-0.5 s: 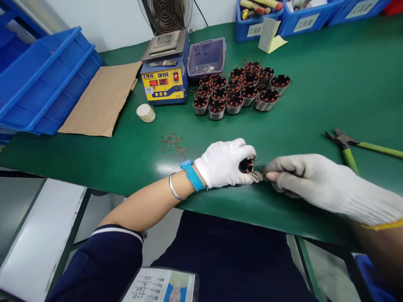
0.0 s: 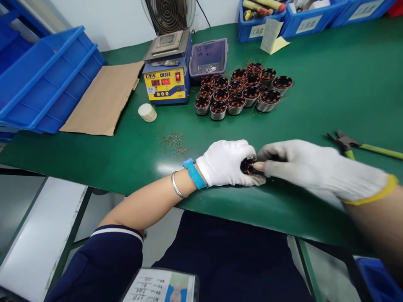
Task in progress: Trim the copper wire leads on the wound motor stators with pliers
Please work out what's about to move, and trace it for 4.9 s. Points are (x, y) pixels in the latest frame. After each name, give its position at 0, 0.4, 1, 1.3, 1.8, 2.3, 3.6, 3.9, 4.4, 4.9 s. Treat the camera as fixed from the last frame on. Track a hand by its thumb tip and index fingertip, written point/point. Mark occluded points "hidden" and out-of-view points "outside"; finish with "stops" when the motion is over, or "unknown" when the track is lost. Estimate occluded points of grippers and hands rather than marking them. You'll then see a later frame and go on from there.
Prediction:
copper-wound motor stator: (248, 166) (247, 165) (246, 166) (245, 164) (242, 161) (237, 169) (254, 171) (246, 171) (252, 169) (246, 167)
left hand: (262, 179)/(250, 161) (264, 179)/(252, 158) (252, 169)/(252, 162) (252, 165)/(251, 165) (253, 166)/(253, 158) (246, 181)/(245, 161) (258, 132)/(249, 150) (270, 160)/(241, 158) (258, 147)/(244, 151) (254, 177)/(252, 156)
right hand: (250, 159)/(267, 167) (255, 158)/(263, 171) (259, 157)/(263, 168) (257, 163)/(264, 173) (256, 186)/(256, 179) (249, 172)/(247, 164) (265, 156)/(270, 170) (259, 166)/(265, 176) (263, 163)/(273, 175) (250, 165)/(264, 179)

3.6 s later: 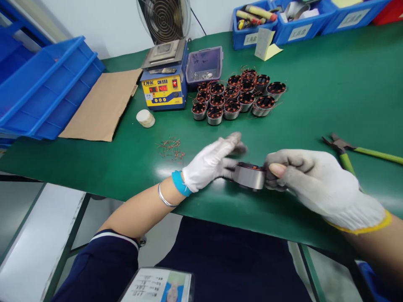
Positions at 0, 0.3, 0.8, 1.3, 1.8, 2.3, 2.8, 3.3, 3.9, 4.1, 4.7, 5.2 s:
copper-wound motor stator: (249, 176) (242, 177) (248, 174) (242, 172) (239, 171) (238, 169) (232, 165) (235, 160) (239, 167) (241, 169) (242, 173) (241, 174)
left hand: (251, 139)/(244, 155) (264, 166)/(236, 164) (252, 153)/(240, 156) (250, 181)/(248, 160) (251, 184)/(240, 160) (247, 180)/(240, 159) (227, 173)/(247, 150) (245, 167)/(240, 138) (249, 180)/(245, 146) (249, 180)/(251, 147) (245, 183)/(251, 142) (242, 182)/(249, 146)
right hand: (259, 162)/(266, 175) (254, 171)/(261, 181) (258, 168)/(269, 180) (245, 170)/(261, 183) (254, 172)/(248, 173) (249, 173)/(243, 170) (303, 154)/(301, 162) (251, 154)/(247, 135) (255, 185)/(256, 147) (260, 150)/(259, 152) (259, 169)/(263, 164) unknown

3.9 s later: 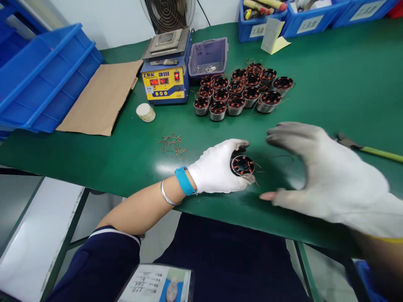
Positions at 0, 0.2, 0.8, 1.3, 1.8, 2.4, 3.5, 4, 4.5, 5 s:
copper-wound motor stator: (242, 164) (243, 167) (244, 170) (243, 172) (244, 172) (246, 171) (249, 169) (240, 160) (243, 163) (247, 165)
left hand: (252, 178)/(249, 143) (252, 178)/(254, 144) (247, 181)/(255, 139) (245, 179)/(253, 144) (257, 193)/(247, 132) (255, 185)/(251, 135) (255, 183)/(248, 133) (250, 173)/(238, 128) (251, 177)/(246, 131) (257, 178)/(247, 131)
right hand: (258, 183)/(261, 144) (266, 147)/(264, 149) (263, 167)/(267, 162) unknown

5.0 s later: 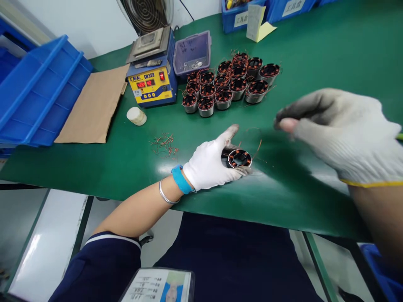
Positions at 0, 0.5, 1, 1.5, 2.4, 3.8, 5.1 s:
copper-wound motor stator: (238, 159) (235, 154) (237, 155) (238, 155) (246, 170) (244, 170) (232, 159)
left hand: (249, 170)/(236, 124) (245, 166)/(233, 123) (247, 167)/(237, 125) (253, 168)/(237, 126) (254, 210)/(232, 197) (251, 161)/(233, 157) (241, 171)/(234, 123)
right hand: (265, 131)/(272, 123) (254, 159)/(257, 149) (255, 154)/(252, 154) (254, 156)/(251, 158) (260, 165)/(268, 172) (258, 164)/(267, 170) (248, 161)/(243, 160)

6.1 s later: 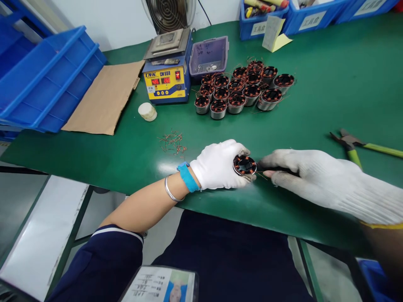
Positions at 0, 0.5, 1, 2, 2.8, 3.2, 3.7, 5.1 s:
copper-wound motor stator: (244, 165) (243, 166) (244, 166) (258, 173) (255, 177) (250, 170) (259, 172) (242, 168)
left hand: (251, 176)/(247, 155) (249, 176)/(249, 157) (251, 181)/(249, 157) (263, 146)/(241, 158) (279, 168)/(258, 180) (267, 172)/(260, 157) (268, 178)/(251, 172) (256, 179)/(238, 159)
right hand: (264, 171)/(254, 166) (263, 170)/(254, 168) (261, 167)/(262, 172) (268, 165)/(278, 174) (266, 168)/(278, 177) (266, 170)/(268, 175) (271, 166)/(265, 164) (257, 172)/(255, 166)

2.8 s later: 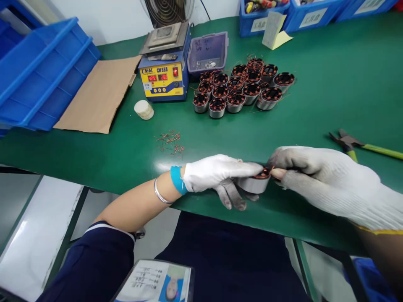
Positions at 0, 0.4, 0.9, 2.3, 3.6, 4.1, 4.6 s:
copper-wound motor stator: (254, 179) (250, 171) (258, 174) (241, 169) (243, 169) (236, 168) (236, 160)
left hand: (281, 170)/(258, 181) (267, 174)/(260, 158) (268, 180)/(251, 174) (255, 180)/(236, 159) (255, 176)/(235, 161) (264, 183)/(241, 140) (239, 164)/(239, 164)
right hand: (266, 170)/(277, 179) (266, 171)/(267, 176) (270, 167)/(265, 165) (256, 173)/(254, 166) unknown

